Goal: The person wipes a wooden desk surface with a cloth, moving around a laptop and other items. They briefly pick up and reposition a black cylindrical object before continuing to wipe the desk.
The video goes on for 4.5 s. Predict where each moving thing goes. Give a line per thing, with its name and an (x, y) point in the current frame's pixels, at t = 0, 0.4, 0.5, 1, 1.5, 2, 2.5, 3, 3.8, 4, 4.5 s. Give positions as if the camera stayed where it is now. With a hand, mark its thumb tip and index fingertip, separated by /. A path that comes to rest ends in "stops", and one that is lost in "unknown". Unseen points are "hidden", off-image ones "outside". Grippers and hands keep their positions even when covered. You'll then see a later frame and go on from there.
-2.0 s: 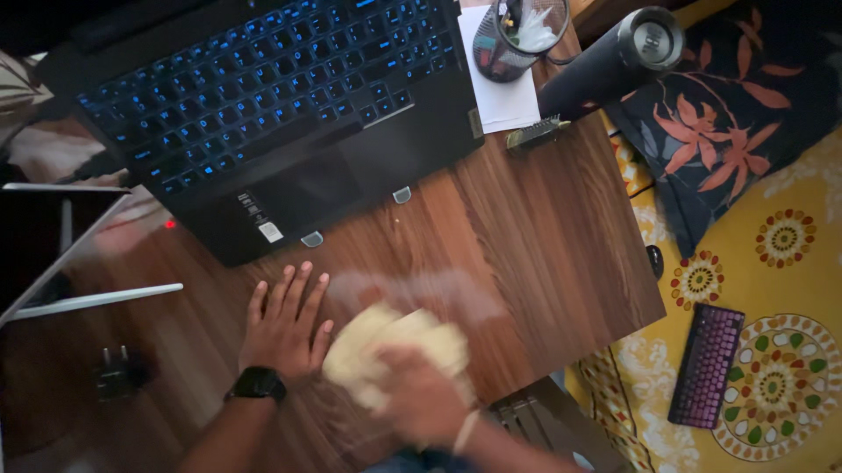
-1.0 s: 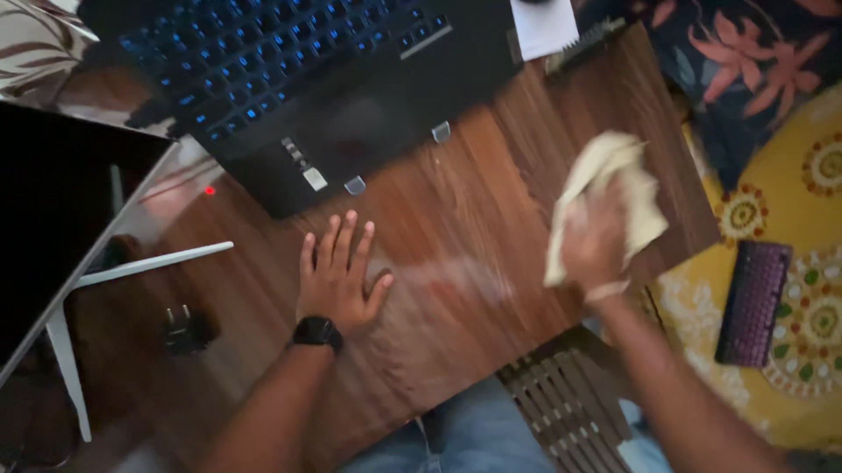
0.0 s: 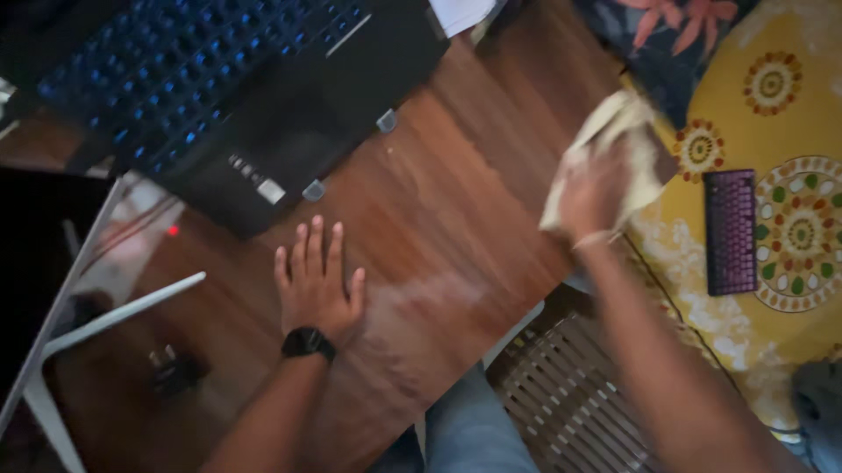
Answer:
pale yellow cloth: (605, 164) (415, 332) (494, 247) (477, 198) (555, 128) (428, 257) (445, 200) (618, 160) (631, 138) (603, 103) (609, 71)
right hand: (563, 171)/(601, 150) (420, 349)/(415, 308) (488, 284)/(485, 247) (442, 230)/(456, 192) (507, 143)/(522, 107) (442, 292)/(417, 261) (426, 232)/(442, 193) (579, 170)/(593, 145) (593, 146)/(612, 118) (563, 105)/(589, 80) (587, 65)/(607, 39)

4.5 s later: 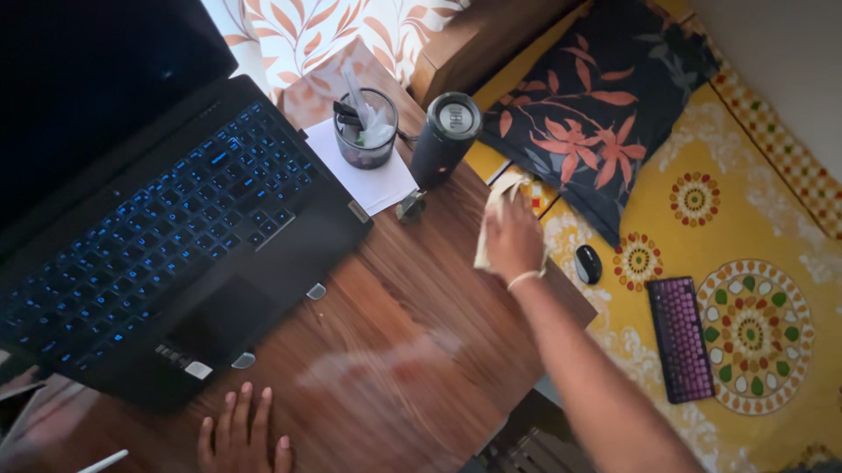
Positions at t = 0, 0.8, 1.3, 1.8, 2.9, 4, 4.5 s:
pale yellow cloth: (507, 221) (428, 286) (332, 280) (208, 349) (302, 393) (392, 334) (374, 419)
left hand: (282, 433)/(263, 393) (293, 446)/(267, 399) (291, 447)/(263, 401) (291, 450)/(272, 419) (277, 453)/(251, 411) stops
right hand: (486, 218)/(501, 195) (398, 330)/(402, 300) (335, 298)/(338, 257) (225, 385)/(191, 359) (319, 427)/(301, 403) (378, 374)/(375, 330) (388, 456)/(370, 423)

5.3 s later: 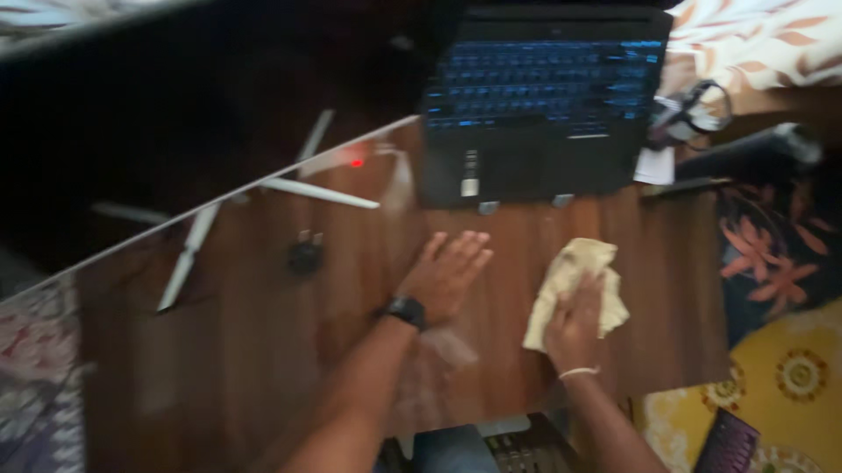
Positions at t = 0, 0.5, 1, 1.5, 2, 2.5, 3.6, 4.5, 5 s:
pale yellow cloth: (576, 292) (323, 346) (111, 402) (57, 398) (382, 355) (374, 396) (588, 327) (546, 291) (565, 283)
left hand: (461, 282)/(485, 248) (167, 396)/(146, 370) (32, 456)/(41, 454) outside/(34, 464) (87, 432)/(90, 434) (86, 420)/(72, 429) (432, 309)/(434, 266) stops
right hand: (557, 295)/(582, 270) (313, 379)/(299, 350) (116, 454)/(68, 436) (69, 444)/(9, 416) (373, 388)/(362, 358) (364, 418)/(372, 377) (543, 312)/(569, 297) (510, 298)/(524, 267) (517, 285)/(545, 255)

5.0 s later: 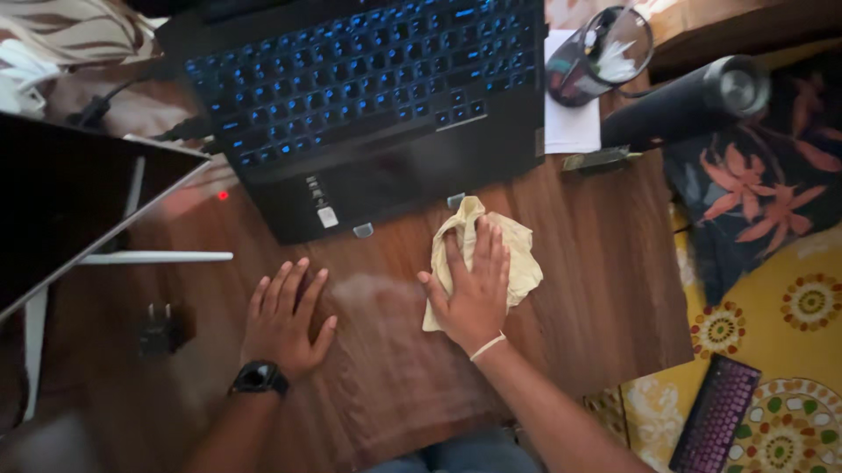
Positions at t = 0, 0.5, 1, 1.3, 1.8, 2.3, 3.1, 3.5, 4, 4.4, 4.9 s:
pale yellow cloth: (480, 260) (483, 257) (476, 260) (442, 280) (453, 268) (430, 296) (467, 278) (426, 274) (446, 277) (495, 267) (632, 273)
right hand: (424, 274)/(452, 230) (417, 272)/(447, 226) (433, 281)/(449, 238) (412, 307)/(417, 264) (395, 297)/(429, 247) (396, 323)/(413, 269) (408, 298)/(435, 257) (373, 300)/(388, 251) (399, 301)/(429, 264) (444, 285)/(481, 255) (578, 261)/(608, 247)

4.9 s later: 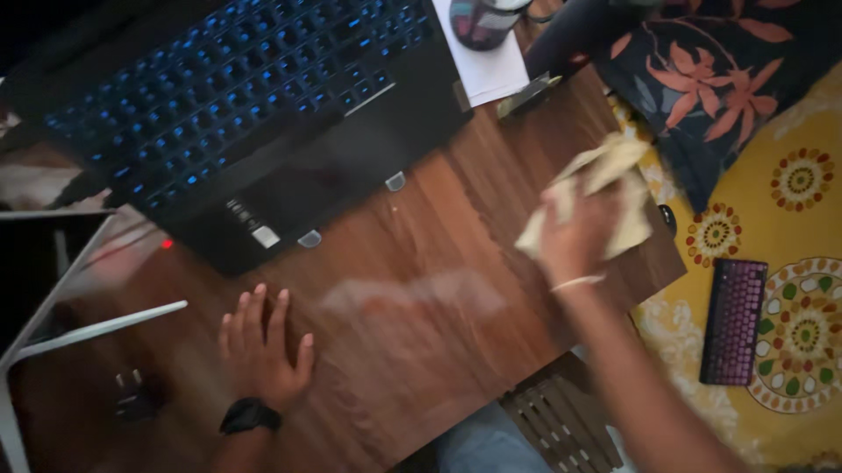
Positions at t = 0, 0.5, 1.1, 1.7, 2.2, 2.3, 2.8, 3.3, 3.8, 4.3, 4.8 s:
pale yellow cloth: (592, 204) (598, 262) (489, 356) (501, 328) (637, 251) (627, 251) (428, 356) (599, 265) (459, 257) (435, 257) (360, 287)
left hand: (308, 335)/(283, 293) (307, 329)/(284, 286) (303, 319)/(280, 276) (304, 318)/(282, 274) (304, 320)/(283, 274) (304, 321)/(283, 276) (306, 319)/(285, 274) (304, 322)/(281, 278) (306, 326)/(284, 281) stops
right hand: (537, 208)/(562, 186) (557, 282)/(570, 253) (465, 364)/(486, 334) (456, 333)/(499, 309) (603, 237)/(647, 227) (593, 234)/(639, 224) (408, 372)/(423, 336) (552, 257)/(578, 256) (407, 281)/(433, 243) (385, 286)/(405, 250) (341, 330)/(349, 293)

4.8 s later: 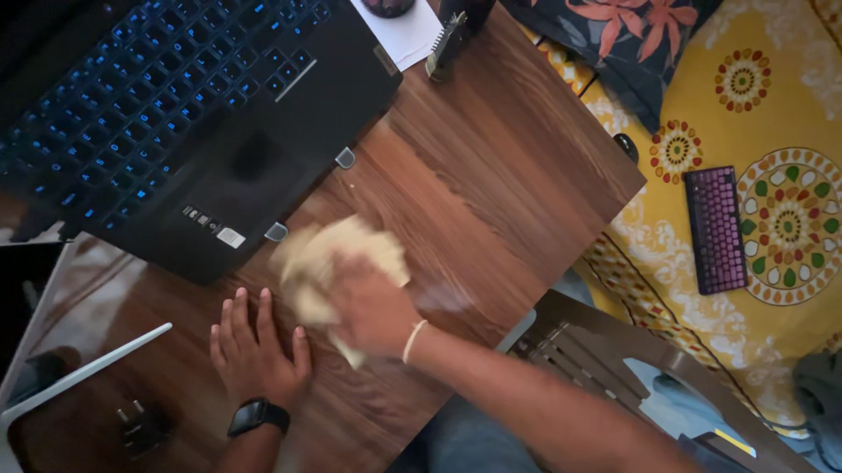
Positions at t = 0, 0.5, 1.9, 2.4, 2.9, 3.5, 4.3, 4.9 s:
pale yellow cloth: (339, 273) (339, 291) (460, 195) (362, 218) (332, 235) (329, 214) (328, 225) (336, 281)
right hand: (332, 320)/(330, 282) (329, 331)/(317, 284) (417, 223)/(432, 191) (344, 254)/(342, 211) (320, 263)/(309, 229) (301, 244)/(283, 209) (292, 256)/(282, 212) (340, 315)/(323, 288)

